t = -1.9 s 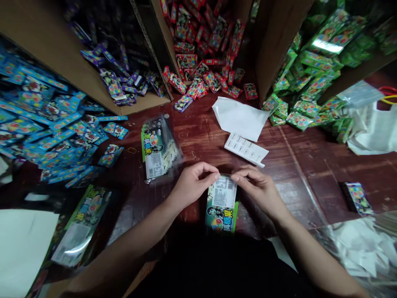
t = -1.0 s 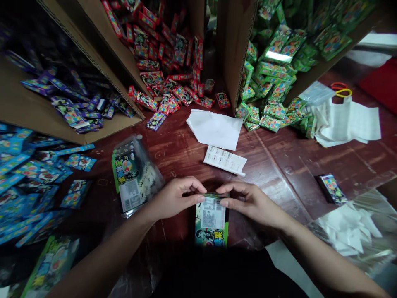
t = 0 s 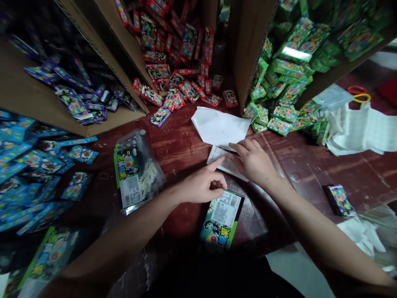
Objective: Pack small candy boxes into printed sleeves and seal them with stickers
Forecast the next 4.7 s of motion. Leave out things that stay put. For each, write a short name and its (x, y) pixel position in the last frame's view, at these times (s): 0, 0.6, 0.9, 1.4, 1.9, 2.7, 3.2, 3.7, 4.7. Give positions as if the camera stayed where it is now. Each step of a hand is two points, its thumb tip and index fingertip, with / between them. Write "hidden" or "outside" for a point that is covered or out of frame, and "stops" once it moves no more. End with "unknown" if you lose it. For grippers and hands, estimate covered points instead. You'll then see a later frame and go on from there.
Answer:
green and black printed sleeve: (222, 219) (223, 224) (222, 236) (205, 237) (220, 228) (222, 250) (223, 253) (225, 256) (127, 282)
white sticker sheet: (226, 162) (231, 169) stops
left hand: (222, 192)/(225, 193) (222, 199)/(228, 199) (224, 206)/(228, 204) (205, 209)/(197, 198) (209, 250)/(200, 227) (210, 236)/(208, 223) (214, 224)/(212, 223) (218, 236)/(218, 225) (101, 244)/(110, 230)
right hand: (232, 156)/(230, 146) (248, 197)/(240, 174) (233, 210)/(227, 179) (231, 218)/(241, 190) (248, 211)/(274, 170) (237, 229)/(238, 196) (242, 230)/(250, 192) (248, 228)/(253, 185) (157, 228)/(144, 208)

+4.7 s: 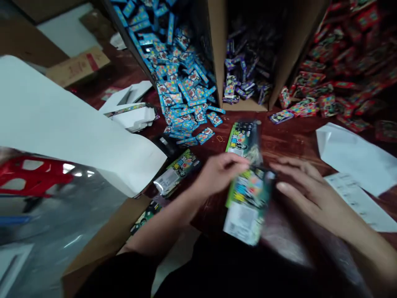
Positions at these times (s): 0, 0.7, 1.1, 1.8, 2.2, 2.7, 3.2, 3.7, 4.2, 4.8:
green and black printed sleeve: (248, 203) (180, 170) (178, 162) (171, 169) stops
green and black printed sleeve: (242, 141) (240, 150) (242, 157) (261, 202) (265, 210) (268, 200) (282, 186) stops
blue candy box: (205, 135) (205, 135) (205, 135) (205, 135) (205, 135) (205, 135) (203, 136) (264, 170) (326, 250) (312, 247)
purple candy box: (282, 117) (282, 117) (282, 117) (282, 117) (282, 117) (282, 117) (273, 117) (350, 231) (384, 279) (373, 272)
left hand: (246, 168)/(248, 165) (237, 159)/(228, 156) (187, 178)/(199, 169) (277, 197)/(274, 197) (283, 216)/(278, 205) (258, 183)/(247, 162) (194, 138)/(212, 130) (266, 177)/(294, 148) (343, 265)/(385, 252) (374, 149)/(388, 137)
right hand: (279, 187)/(272, 168) (247, 183)/(245, 178) (254, 187)/(254, 188) (281, 184)/(281, 176) (311, 207)/(297, 205) (275, 187)/(274, 191) (273, 114)/(266, 110) (381, 235)/(364, 213) outside outside

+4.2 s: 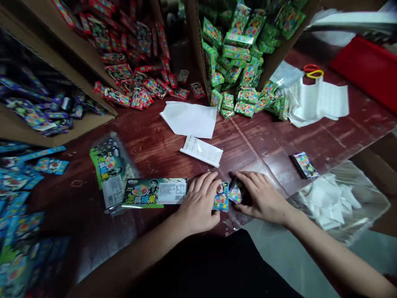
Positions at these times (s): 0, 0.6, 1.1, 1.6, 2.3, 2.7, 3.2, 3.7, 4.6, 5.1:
green and black printed sleeve: (155, 193) (155, 193) (155, 193) (155, 193) (155, 193) (155, 193) (159, 194) (169, 221) (189, 205) (191, 202)
blue candy box: (220, 197) (218, 200) (218, 200) (218, 200) (218, 200) (218, 200) (218, 200) (215, 190) hidden hidden
purple candy box: (236, 191) (231, 193) (231, 193) hidden hidden hidden (233, 198) (226, 194) hidden hidden
red candy box: hidden hidden hidden (258, 162) (261, 180) (261, 187) (248, 197) hidden hidden (229, 206)
green candy box: (244, 108) (244, 108) (230, 103) (265, 169) (270, 177) (272, 182) (266, 181) (260, 180) (245, 184) hidden
left hand: (216, 209)/(223, 181) (178, 123)/(180, 109) (164, 85)/(169, 89) (259, 186)/(268, 180) (265, 189)/(259, 173) (274, 175)/(260, 161) (164, 222)/(170, 185) (189, 233)/(179, 201) (208, 219)/(201, 186) (210, 217)/(205, 183)
right hand: (240, 205)/(236, 172) (237, 148)/(233, 120) (237, 92)/(238, 87) (272, 174)/(280, 174) (272, 189)/(269, 162) (273, 196)/(276, 164) (242, 216)/(230, 181) (222, 205)/(210, 186) (216, 234)/(206, 181) (230, 222)/(218, 191)

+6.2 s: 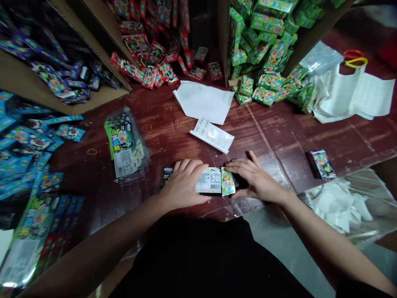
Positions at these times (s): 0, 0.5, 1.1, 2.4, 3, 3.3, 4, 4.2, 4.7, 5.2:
green and black printed sleeve: (192, 181) (183, 179) (189, 184) (165, 190) (176, 184) (189, 181) (184, 181) (182, 186) (175, 200) (165, 168)
green candy box: (228, 181) (229, 173) (203, 155) hidden hidden hidden hidden hidden hidden hidden
left hand: (207, 198)/(209, 168) (204, 193)/(200, 164) (192, 173)/(180, 153) (166, 166)/(169, 166) (177, 165)/(179, 163) (193, 159)/(194, 158) (189, 162)/(195, 159) (188, 165)/(194, 160) (187, 178)/(181, 166) (149, 186)/(133, 164)
right hand: (234, 199)/(225, 169) (233, 192)/(229, 162) (211, 173)/(215, 153) (182, 166)/(183, 165) (197, 138)/(198, 134) (200, 120)/(201, 119) (201, 161)/(190, 137) (198, 162)/(187, 132) (197, 168)/(181, 144) (205, 171)/(229, 144)

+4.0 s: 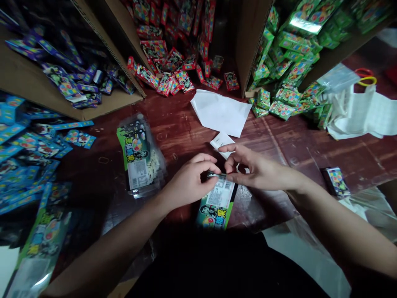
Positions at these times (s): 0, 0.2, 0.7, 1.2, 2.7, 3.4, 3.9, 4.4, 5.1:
green and black printed sleeve: (217, 203) (216, 205) (212, 213) (198, 177) (213, 232) (212, 239) (50, 235) (33, 264) (33, 264)
green and black printed sleeve: (136, 156) (136, 156) (136, 156) (136, 156) (136, 156) (136, 156) (136, 156) (152, 170) (161, 190)
left hand: (215, 179)/(222, 176) (216, 182)/(221, 178) (215, 197)/(209, 183) (175, 204)/(155, 178) (201, 209)/(203, 203) (204, 224)/(204, 214) (56, 273)/outside (97, 239)/(90, 215) (153, 192)/(154, 179)
right hand: (231, 180)/(220, 154) (226, 181)/(218, 150) (225, 187)/(219, 166) (236, 192)/(260, 164) (223, 204)/(233, 159) (213, 219)/(209, 208) (35, 219)/(46, 209) (162, 202)/(151, 190) (166, 218)/(155, 208)

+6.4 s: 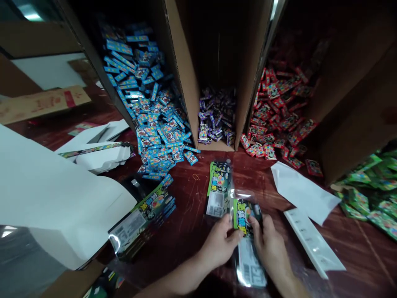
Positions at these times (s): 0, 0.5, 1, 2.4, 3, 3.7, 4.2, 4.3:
green and black printed sleeve: (248, 240) (232, 224) stops
purple candy box: hidden hidden hidden (268, 285) (265, 263) (264, 248) outside outside
blue candy box: hidden hidden hidden hidden hidden hidden (297, 251) (323, 289)
left hand: (247, 234)/(246, 220) (193, 190)/(197, 180) (199, 153)/(199, 154) (273, 269)/(265, 238) (268, 245)/(263, 241) (205, 151)/(203, 153) (293, 234)/(304, 233) (320, 270)/(333, 271)
right hand: (250, 223)/(252, 225) (220, 162)/(220, 146) (207, 134)/(205, 125) (277, 260)/(273, 258) (271, 277)/(267, 238) (254, 269)/(266, 223) outside/(355, 294) outside

